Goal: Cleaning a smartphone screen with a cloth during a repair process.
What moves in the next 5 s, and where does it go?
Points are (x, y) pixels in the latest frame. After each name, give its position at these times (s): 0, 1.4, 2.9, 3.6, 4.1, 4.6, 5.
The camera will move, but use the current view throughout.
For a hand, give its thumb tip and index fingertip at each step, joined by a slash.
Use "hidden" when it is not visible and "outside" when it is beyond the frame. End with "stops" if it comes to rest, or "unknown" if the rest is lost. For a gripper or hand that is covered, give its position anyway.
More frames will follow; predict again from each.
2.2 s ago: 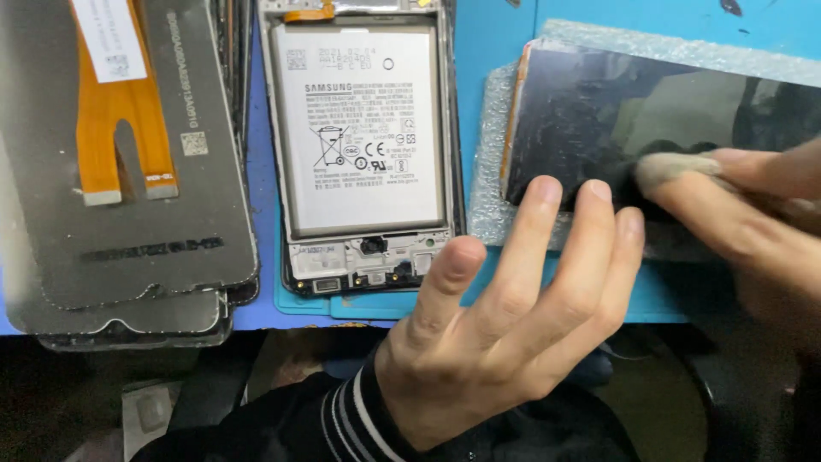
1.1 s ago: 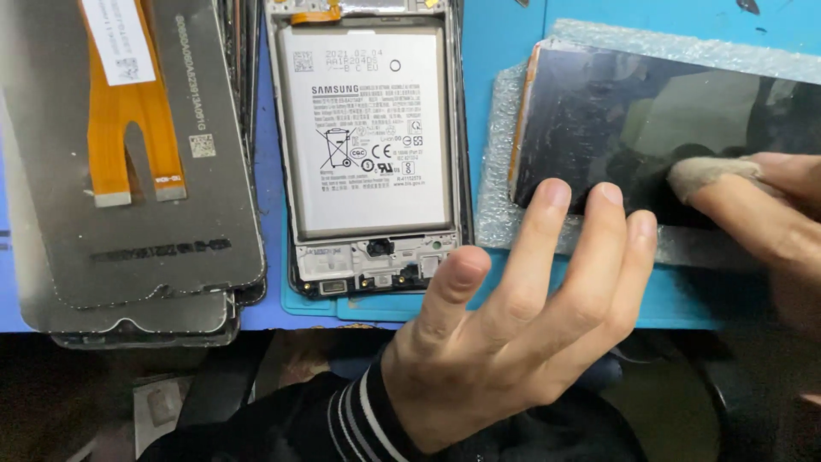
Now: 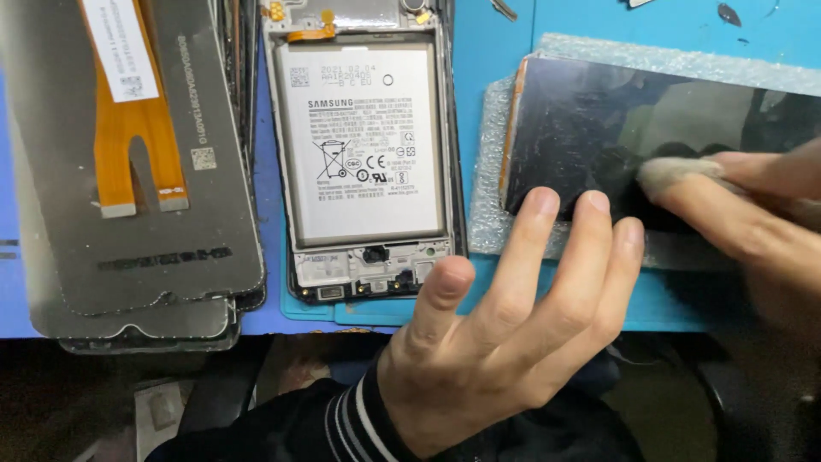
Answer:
small grey cleaning cloth: (676, 172) hidden (688, 170) (701, 177) (686, 175) (699, 181) (692, 175)
left hand: (616, 251)/(639, 225) (620, 255)/(639, 229) (632, 255)/(651, 235) (628, 252)/(646, 228) (626, 257)/(646, 238) (631, 268)/(652, 236) (633, 263)/(653, 237)

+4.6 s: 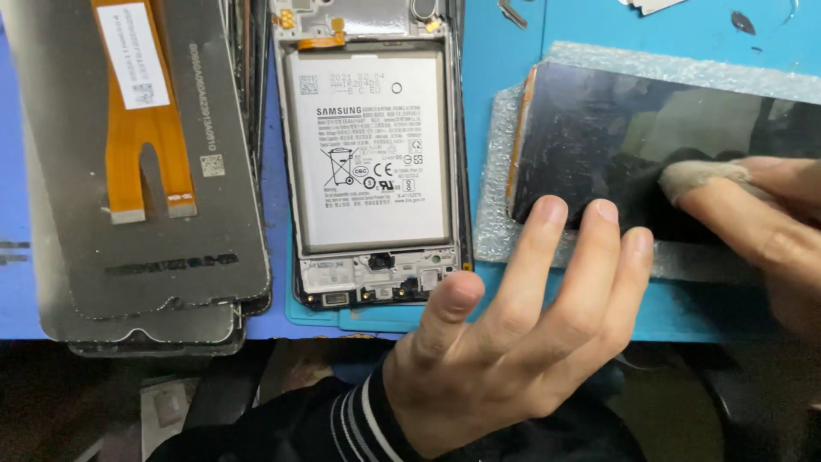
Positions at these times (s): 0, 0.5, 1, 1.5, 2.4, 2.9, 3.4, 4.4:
small grey cleaning cloth: (699, 175) (692, 169) (662, 154) (664, 165) (671, 166) (695, 163) (685, 162) (668, 160)
left hand: (626, 263)/(647, 230) (628, 257)/(648, 231) (630, 254)/(646, 232) (619, 261)/(638, 234) (624, 279)/(636, 239) (616, 293)/(636, 239) (625, 283)/(638, 239) (625, 281)/(639, 239)
right hand: (743, 293)/(680, 193) (749, 231)/(681, 185) (773, 197)/(656, 157) (743, 141)/(651, 125) (729, 242)/(683, 158) (719, 210)/(660, 165) unknown

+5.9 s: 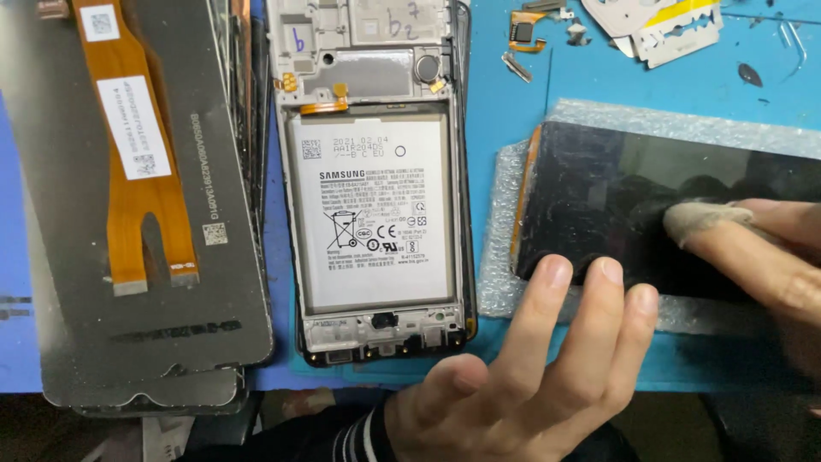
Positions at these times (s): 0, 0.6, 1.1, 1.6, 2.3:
right hand: (748, 329)/(676, 231) (732, 288)/(669, 223) (753, 269)/(671, 221) unknown

